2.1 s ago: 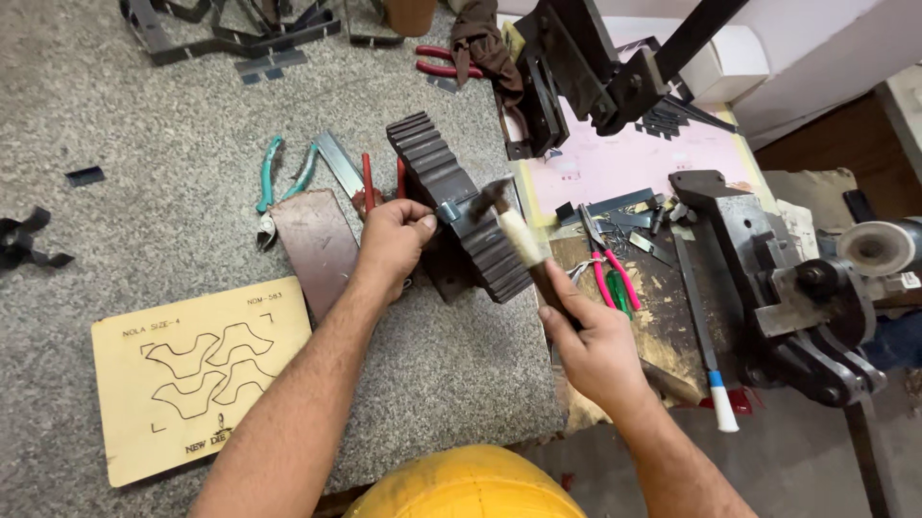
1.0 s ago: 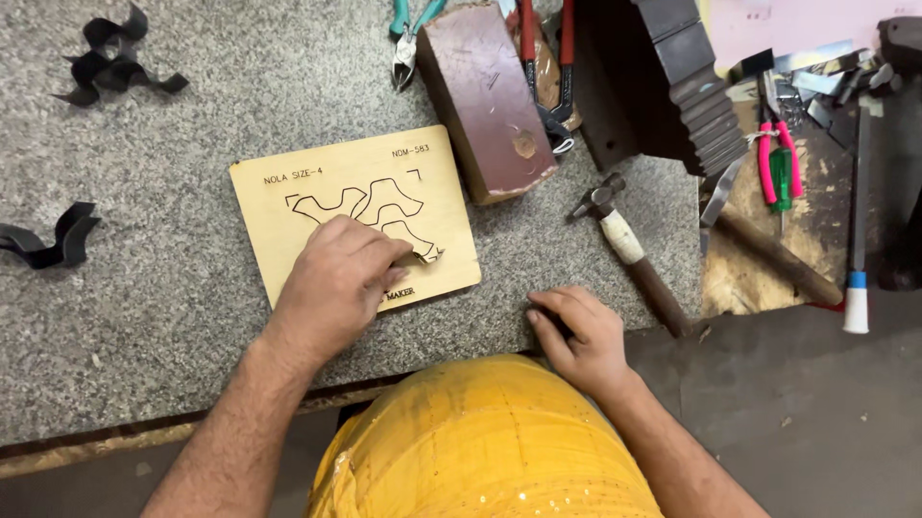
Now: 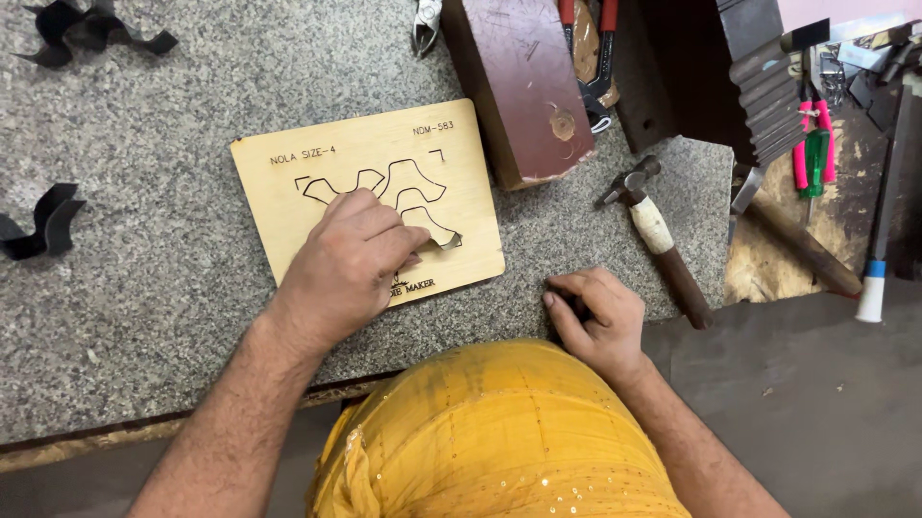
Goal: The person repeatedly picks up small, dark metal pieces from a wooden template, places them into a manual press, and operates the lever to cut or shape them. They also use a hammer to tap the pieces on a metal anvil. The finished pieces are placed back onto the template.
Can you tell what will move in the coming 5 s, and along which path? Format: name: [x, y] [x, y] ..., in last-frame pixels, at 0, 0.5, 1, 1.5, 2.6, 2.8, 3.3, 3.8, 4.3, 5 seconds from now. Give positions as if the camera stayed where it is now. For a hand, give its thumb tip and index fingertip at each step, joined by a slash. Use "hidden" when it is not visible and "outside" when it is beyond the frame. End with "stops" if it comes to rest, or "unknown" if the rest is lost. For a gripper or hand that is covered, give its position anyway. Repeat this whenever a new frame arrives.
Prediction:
small curved dark metal strip: [441, 243] [440, 244] [440, 235] [440, 230] [469, 250] [504, 272] [688, 263] [790, 139] [787, 130] [783, 126]
large cross-peen hammer with wooden handle: [789, 235] [789, 235] [789, 235] [789, 235] [789, 235] [789, 235] [789, 235] [744, 227] [892, 275] [845, 266]
left hand: [414, 256]/[423, 240] [405, 256]/[422, 244] [401, 249]/[419, 235] [401, 243]/[418, 229] [433, 264]/[455, 240] [490, 289]/[495, 236] [693, 242]/[673, 246] [817, 114]/[778, 120] [815, 100]/[776, 109] [814, 105]/[778, 113]
right hand: [550, 294]/[555, 282] [510, 281]/[513, 261] [460, 252]/[455, 211] [461, 247]/[458, 204] [491, 261]/[488, 244] [527, 289]/[534, 277] [659, 288]/[664, 259] [766, 262]/[796, 243] [894, 332]/[895, 281] [868, 332]/outside

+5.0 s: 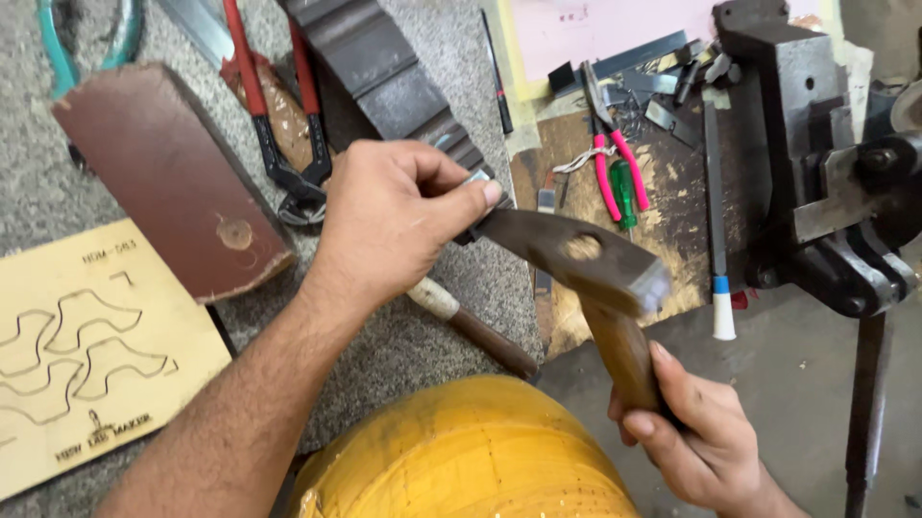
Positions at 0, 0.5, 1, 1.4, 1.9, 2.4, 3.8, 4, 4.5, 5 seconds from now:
small curved dark metal strip: [474, 209] [475, 217] [455, 245] [284, 333] [258, 447] [97, 389] [120, 372] [113, 377] [229, 448] [464, 256]
large cross-peen hammer with wooden handle: [617, 334] [617, 337] [630, 275] [588, 277] [605, 297] [605, 297] [605, 297] [605, 297] [605, 297] [598, 281]
left hand: [492, 186]/[473, 193] [495, 190]/[476, 196] [441, 226]/[431, 233] [247, 337]/[258, 326] [228, 476]/[228, 427] [70, 417]/[62, 393] [85, 401]/[84, 382] [80, 406]/[79, 385] [243, 451]/[282, 385] [482, 280]/[461, 232]
right hand: [630, 414]/[651, 340] [633, 414]/[655, 338] [630, 353]/[665, 297] [591, 329]/[613, 291] [284, 469]/[301, 450] [157, 415]/[144, 386] [161, 371]/[130, 351] [154, 382]/[126, 365] [299, 456]/[266, 447] [615, 334]/[640, 319]

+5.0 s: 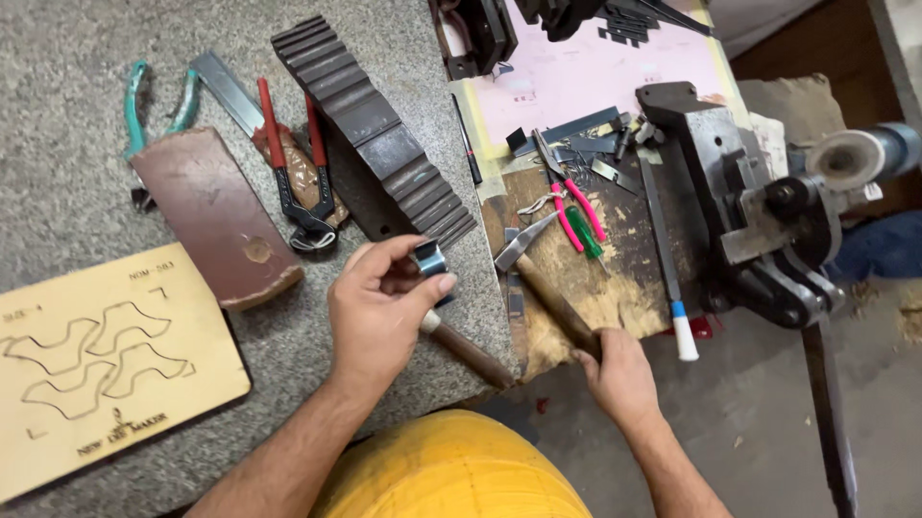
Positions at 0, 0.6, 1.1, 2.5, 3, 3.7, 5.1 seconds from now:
small curved dark metal strip: [431, 265] [441, 244] [439, 247] [435, 245] [441, 242] [442, 247] hidden
large cross-peen hammer with wooden handle: [559, 307] [584, 327] [578, 333] [550, 328] [565, 331] [561, 323] hidden
left hand: [446, 282]/[428, 246] [463, 252]/[437, 226] stops
right hand: [578, 351]/[598, 336] [603, 417]/[614, 346] [586, 415]/[613, 349] [578, 416]/[595, 348] [583, 417]/[600, 354] [581, 414]/[596, 351] outside

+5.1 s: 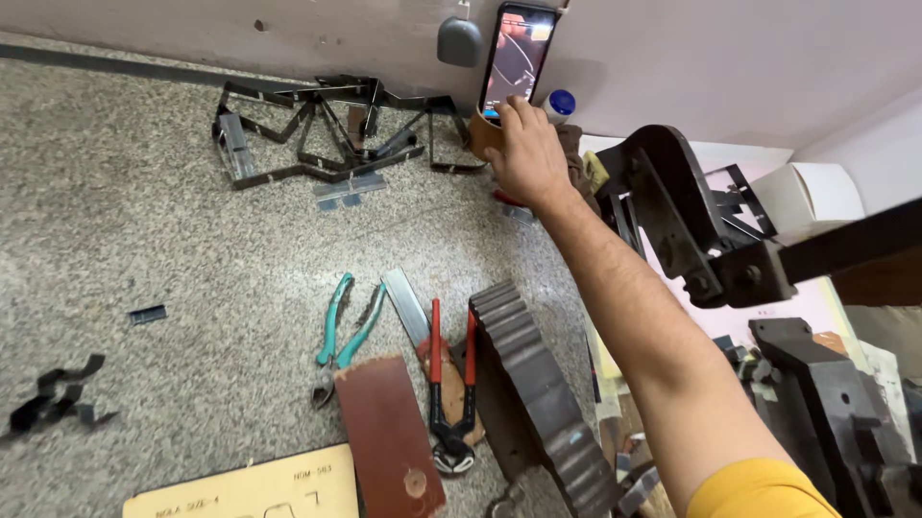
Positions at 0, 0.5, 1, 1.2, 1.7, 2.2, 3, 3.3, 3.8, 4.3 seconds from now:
right hand: [491, 156]/[502, 107] [480, 150]/[499, 87] [504, 238]/[510, 216] outside/[434, 513] outside outside outside outside outside outside

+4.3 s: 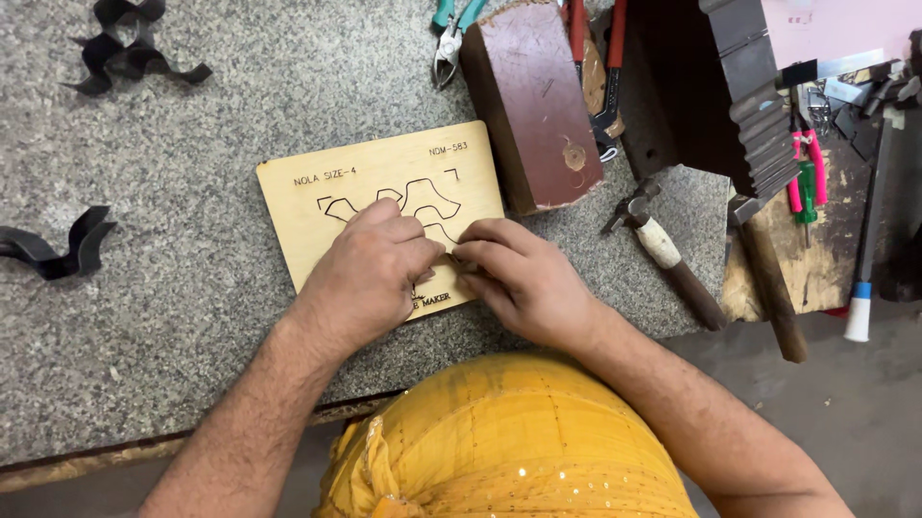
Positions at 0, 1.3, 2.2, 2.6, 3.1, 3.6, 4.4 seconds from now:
small curved dark metal strip: [448, 259] [427, 265] [497, 261] [637, 209] [697, 71] [682, 80] [686, 80]
small hammer with white-taped handle: [668, 259] [668, 259] [668, 259] [668, 259] [645, 254] [787, 270] [798, 159]
left hand: [422, 273]/[438, 260] [385, 280]/[400, 237] [498, 301]/[494, 257] [626, 237]/[641, 216] [680, 95]/[674, 60] [661, 93]/[648, 42] [663, 90]/[649, 37]
right hand: [467, 283]/[464, 254] [449, 256]/[438, 241] [519, 287]/[522, 260] [679, 291]/[707, 260] [675, 298]/[694, 271] [803, 315]/[796, 266] [821, 215]/[859, 153]

